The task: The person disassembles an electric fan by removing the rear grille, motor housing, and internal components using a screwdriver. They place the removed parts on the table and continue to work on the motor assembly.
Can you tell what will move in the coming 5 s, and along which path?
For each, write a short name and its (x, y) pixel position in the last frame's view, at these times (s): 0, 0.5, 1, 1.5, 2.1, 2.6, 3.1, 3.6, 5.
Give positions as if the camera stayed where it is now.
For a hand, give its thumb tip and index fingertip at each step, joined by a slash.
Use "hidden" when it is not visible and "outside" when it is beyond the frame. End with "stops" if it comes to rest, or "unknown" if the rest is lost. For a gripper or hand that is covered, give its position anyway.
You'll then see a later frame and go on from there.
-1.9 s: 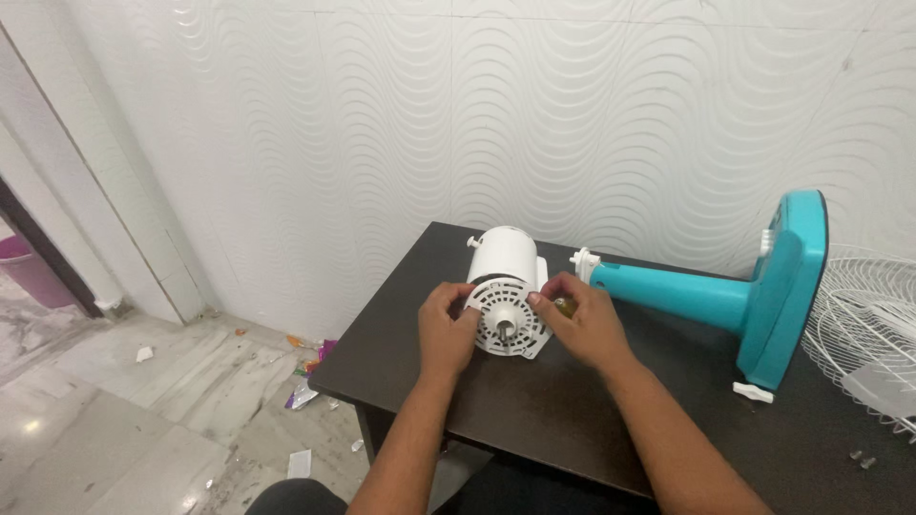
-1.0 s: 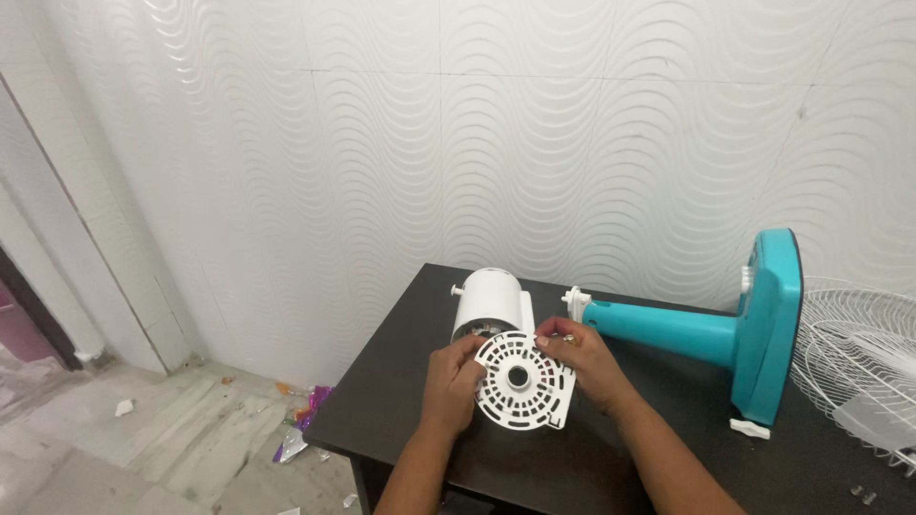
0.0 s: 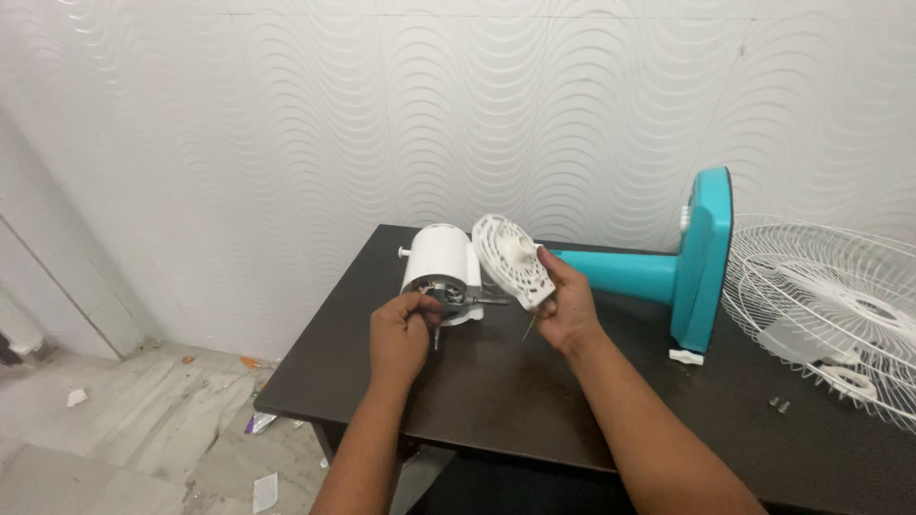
white round vented cover plate: (511, 260) (522, 233) (501, 233) (527, 322) outside outside outside outside hidden
white cylindrical motor housing: (439, 257) (439, 257) (439, 257) (439, 257) (439, 257) (439, 257) (439, 257) (439, 257) (459, 262)
yellow-handled screwdriver: (532, 322) (546, 287) (544, 285) (602, 379) outside outside outside (910, 473) (536, 271)
left hand: (413, 315)/(437, 304) (416, 310)/(436, 304) (412, 313)/(435, 298) (415, 307)/(437, 295) (414, 307)/(434, 297) (409, 309)/(429, 299) (418, 307)/(438, 298) (423, 307)/(439, 297) (423, 298)/(395, 288)
right hand: (541, 244)/(522, 249) (513, 275)/(515, 271) (501, 273)/(502, 264) (548, 371)/(553, 329) outside outside outside outside (540, 286)/(541, 279)

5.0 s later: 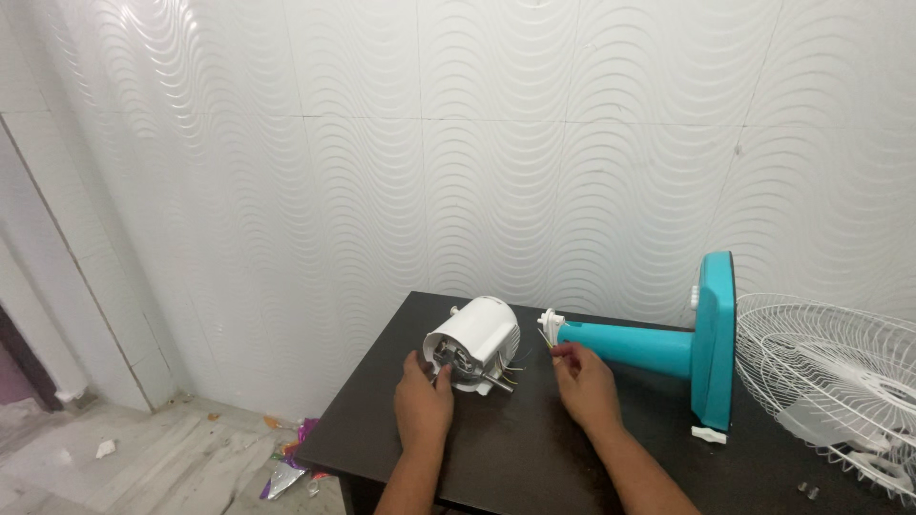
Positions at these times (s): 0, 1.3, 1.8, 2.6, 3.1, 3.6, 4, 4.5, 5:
white cylindrical motor housing: (479, 333) (495, 369) (511, 378) (506, 362) (491, 368) (489, 378) (493, 376) (517, 364) outside
metal fan motor with shaft: (454, 358) (450, 373) (463, 379) (440, 361) (421, 367) (427, 371) (428, 369) (432, 368) (458, 373)
yellow-handled screwdriver: (552, 345) hidden hidden (596, 392) stops
left hand: (445, 367)/(419, 355) (445, 371)/(447, 369) (458, 376)/(466, 377) (441, 345)/(465, 354) (409, 344)/(425, 323) (409, 343)/(444, 332) (413, 343)/(441, 336) (383, 353)/(411, 338) (412, 343)/(435, 339)
right hand: (556, 359)/(557, 352) (553, 344)/(541, 352) (535, 377)/(540, 334) (514, 384)/(551, 312) (508, 392)/(539, 322) (521, 374)/(526, 338) (524, 372)/(530, 339) (550, 362)/(563, 329) outside

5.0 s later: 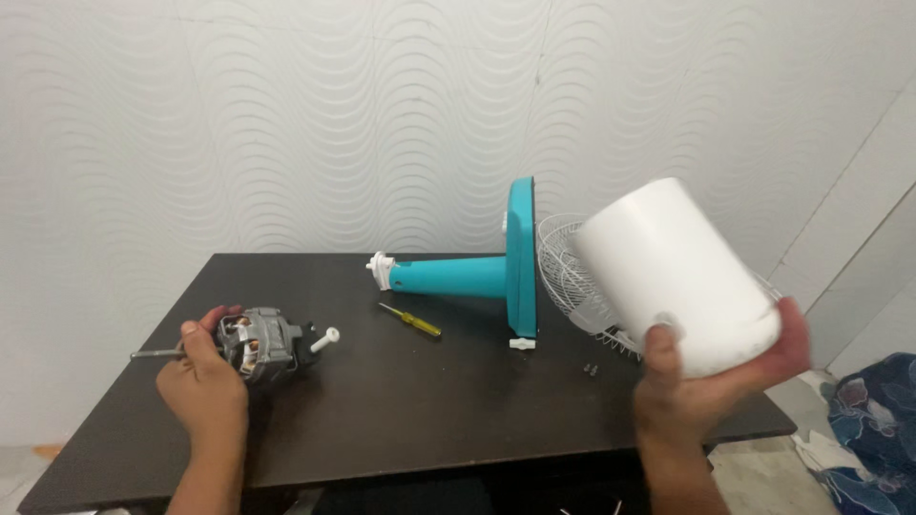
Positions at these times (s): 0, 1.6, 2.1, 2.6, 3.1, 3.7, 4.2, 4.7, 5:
white cylindrical motor housing: (676, 279) (610, 267) stops
metal fan motor with shaft: (263, 346) (268, 360) (261, 359) (263, 362) (269, 352) (282, 356) (282, 365) stops
yellow-handled screwdriver: (414, 320) (414, 320) (386, 316) (373, 311) (366, 328) (363, 325) stops
left hand: (188, 326)/(227, 314) (179, 336)/(233, 332) (201, 339)/(210, 346) (183, 346)/(87, 385) (282, 325)/(261, 319) (303, 319)/(279, 307) (307, 338)/(304, 320) stops
right hand: (661, 328)/(770, 313) (631, 295)/(638, 293) (381, 333)/(408, 313) (379, 320)/(392, 314) (348, 323)/(364, 321) (349, 322)/(358, 321) stops

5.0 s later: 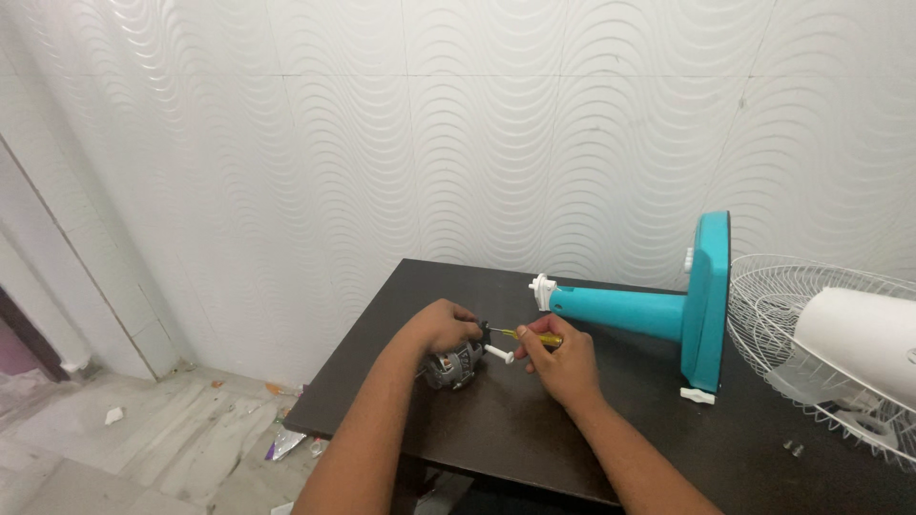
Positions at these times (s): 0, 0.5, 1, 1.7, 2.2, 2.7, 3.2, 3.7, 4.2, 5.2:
left hand: (477, 335)/(473, 322) (477, 334)/(474, 324) (475, 334)/(473, 324) (475, 333)/(480, 321) (476, 336)/(481, 324) (484, 345)/(480, 333) (479, 346)/(478, 330) (476, 347)/(476, 332) (477, 345)/(477, 331) (478, 366)/(479, 321)
right hand: (520, 330)/(523, 337) (521, 327)/(525, 337) (524, 333)/(529, 334) (522, 332)/(530, 335) (524, 342)/(526, 339) (525, 339)/(526, 340) (527, 330)/(527, 331) (524, 332)/(525, 333) (523, 334)/(523, 334) (531, 329)/(532, 319)

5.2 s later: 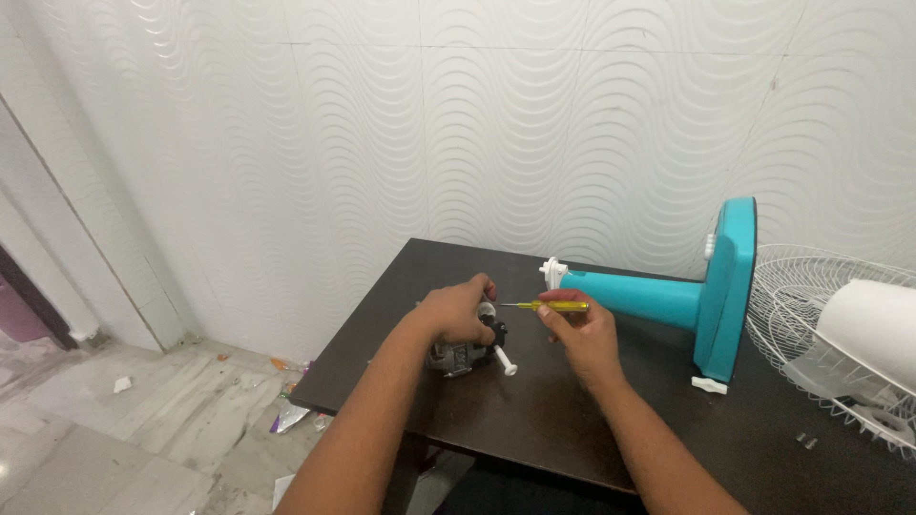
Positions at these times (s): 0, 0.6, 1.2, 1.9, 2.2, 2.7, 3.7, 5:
yellow-handled screwdriver: (550, 306) (557, 306) (556, 306) (556, 301) (553, 308) (554, 306) (524, 332) (521, 332)
left hand: (487, 344)/(489, 300) (489, 345)/(493, 304) (494, 349)/(500, 313) (498, 354)/(502, 331) (495, 353)/(503, 333) (494, 352)/(500, 331) (504, 335)/(497, 321) (500, 339)/(497, 324)
right hand: (542, 309)/(543, 299) (548, 306)/(552, 282) (546, 307)/(549, 282) (547, 306)/(551, 290) (547, 307)/(550, 290) (550, 305)/(549, 292) (508, 335)/(519, 331) (507, 340)/(519, 334)

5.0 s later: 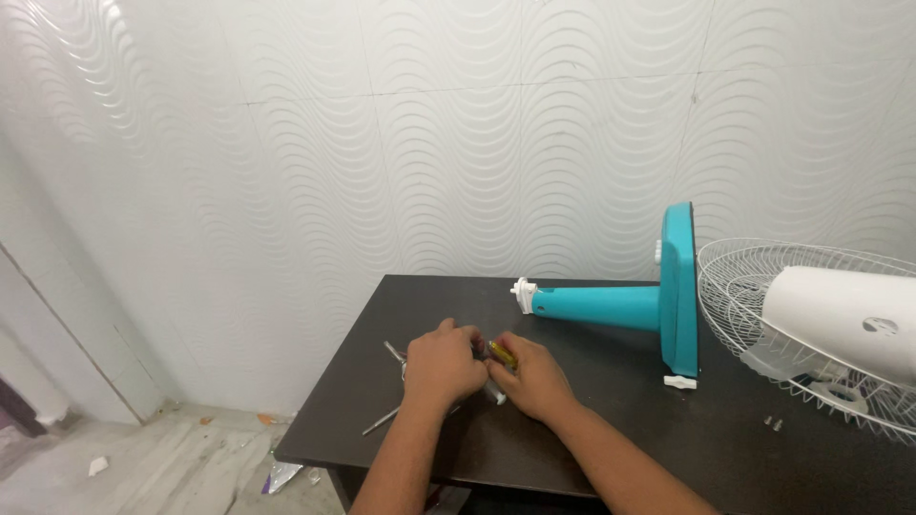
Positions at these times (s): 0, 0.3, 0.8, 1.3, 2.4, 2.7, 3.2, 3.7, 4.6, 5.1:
yellow-handled screwdriver: (501, 353) (520, 345) (522, 340) (515, 337) (514, 352) (511, 358) stops
left hand: (481, 364)/(477, 349) (468, 360)/(473, 345) (464, 353)/(466, 335) (464, 354)/(467, 334) (461, 361)/(465, 339) (466, 357)/(468, 335) (468, 357)/(467, 333) (465, 355)/(471, 336) (458, 353)/(460, 337) (460, 356)/(462, 339)
right hand: (489, 364)/(500, 356) (509, 355)/(523, 346) (514, 353)/(517, 344) (514, 332)/(523, 346) (526, 348)/(522, 340) (525, 352)/(525, 342) (525, 354)/(528, 346) (526, 357)/(527, 351) (532, 346)/(531, 340) (518, 344)/(536, 350)

